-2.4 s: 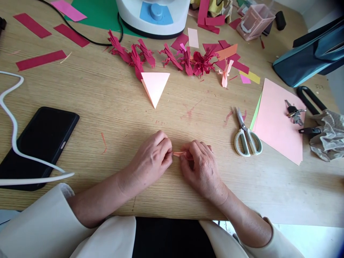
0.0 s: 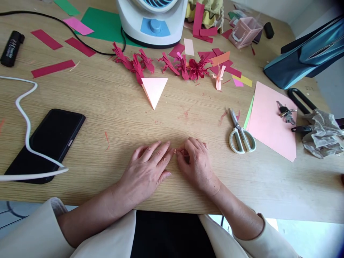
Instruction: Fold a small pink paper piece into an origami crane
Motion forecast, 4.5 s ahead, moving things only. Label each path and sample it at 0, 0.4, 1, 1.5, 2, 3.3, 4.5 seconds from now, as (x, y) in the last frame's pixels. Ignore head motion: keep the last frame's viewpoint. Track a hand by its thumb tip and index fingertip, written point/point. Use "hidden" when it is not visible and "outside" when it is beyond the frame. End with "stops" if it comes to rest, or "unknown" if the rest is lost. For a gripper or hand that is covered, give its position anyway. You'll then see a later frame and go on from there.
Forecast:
small folded pink paper: (175, 150) (175, 151) (178, 153) (188, 151) (194, 155) (196, 139) (194, 133)
left hand: (168, 168)/(173, 151) (167, 167)/(172, 150) (170, 158)/(171, 155) (178, 151)/(177, 153) (181, 151)/(182, 153) (204, 141)/(195, 139) (203, 141)/(191, 141)
right hand: (179, 152)/(182, 156) (182, 152)/(181, 155) (185, 149)/(182, 152) (200, 143)/(198, 141) (215, 135)/(212, 132) (199, 140)/(197, 146) (192, 144)/(196, 149)

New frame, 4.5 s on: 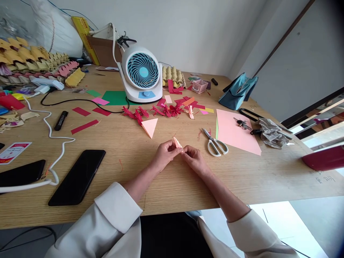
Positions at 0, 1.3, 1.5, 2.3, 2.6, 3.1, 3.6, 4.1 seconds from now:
small folded pink paper: (178, 145) (175, 143) (175, 143) (170, 139) (167, 135) (164, 133) (161, 133) (160, 134)
white-handled scissors: (213, 141) (213, 141) (213, 141) (213, 141) (211, 141) (189, 148) (178, 157) (179, 158)
left hand: (184, 148)/(179, 151) (182, 146)/(176, 151) (182, 146)/(176, 151) (173, 138)/(170, 142) (169, 135)/(167, 138) (165, 132)/(163, 137) (162, 129)/(160, 135) (161, 131)/(160, 137)
right hand: (179, 152)/(184, 157) (178, 151)/(180, 156) (179, 151)/(181, 156) (196, 145)/(196, 149) (213, 146)/(218, 144) (186, 152)/(186, 153) (177, 164)/(181, 170) (177, 165)/(180, 171)

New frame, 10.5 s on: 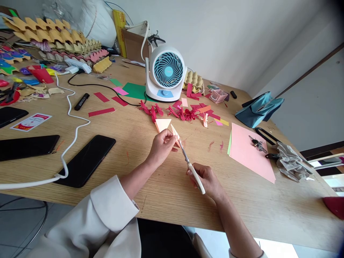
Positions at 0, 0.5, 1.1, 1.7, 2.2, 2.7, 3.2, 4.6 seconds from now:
small folded pink paper: (176, 135) (171, 134) (178, 136) (189, 151) (188, 151) (186, 149) (186, 150) (185, 148)
white-handled scissors: (189, 164) (189, 166) (231, 161) (235, 160) stops
left hand: (178, 136)/(174, 140) (173, 131)/(170, 136) (180, 135)/(176, 138) (192, 151)/(189, 153) (191, 153)/(185, 155) (190, 148)/(185, 151) stops
right hand: (186, 171)/(190, 179) (187, 173)/(191, 180) (232, 166)/(235, 168) (196, 152)/(194, 152) (189, 152)/(190, 155) (188, 152)/(188, 153) (186, 153)/(188, 159) (183, 154)/(185, 163)

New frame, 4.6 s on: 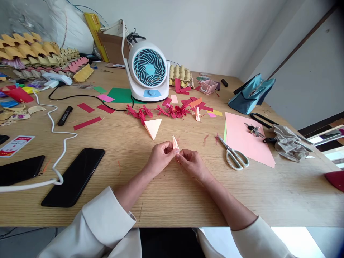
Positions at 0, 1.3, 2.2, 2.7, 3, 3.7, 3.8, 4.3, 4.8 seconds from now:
small folded pink paper: (176, 148) (179, 155) (184, 165) stops
left hand: (180, 150)/(177, 153) (184, 154)/(180, 155) (182, 167)/(182, 169) (175, 174)/(184, 168) stops
right hand: (175, 155)/(179, 163) (183, 149)/(186, 151) (190, 165)/(191, 168) (189, 165)/(191, 167) (184, 165)/(191, 167) (186, 166)/(190, 168) (187, 165)/(190, 168) (185, 165)/(190, 167) (186, 166)/(187, 169)

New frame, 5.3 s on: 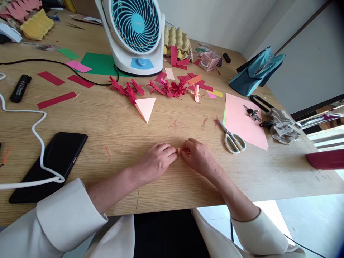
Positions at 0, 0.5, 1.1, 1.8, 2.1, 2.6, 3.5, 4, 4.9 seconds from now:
small folded pink paper: (178, 150) (179, 150) (182, 151) (183, 152) (183, 152) (183, 153) (180, 154) (179, 160) (181, 159)
left hand: (172, 159)/(178, 156) (173, 159)/(179, 156) (174, 159)/(182, 153) (173, 160)/(182, 153) (173, 161)/(184, 153) (172, 162)/(185, 155) (177, 161)/(179, 161) (172, 165)/(179, 162) (176, 148)/(177, 149)
right hand: (183, 150)/(184, 153) (185, 152)/(183, 154) (185, 160)/(181, 159) (186, 163)/(181, 158) (188, 168)/(181, 160) (189, 169)/(182, 162) (187, 167)/(177, 157) (186, 166)/(178, 163) (186, 170)/(178, 162)

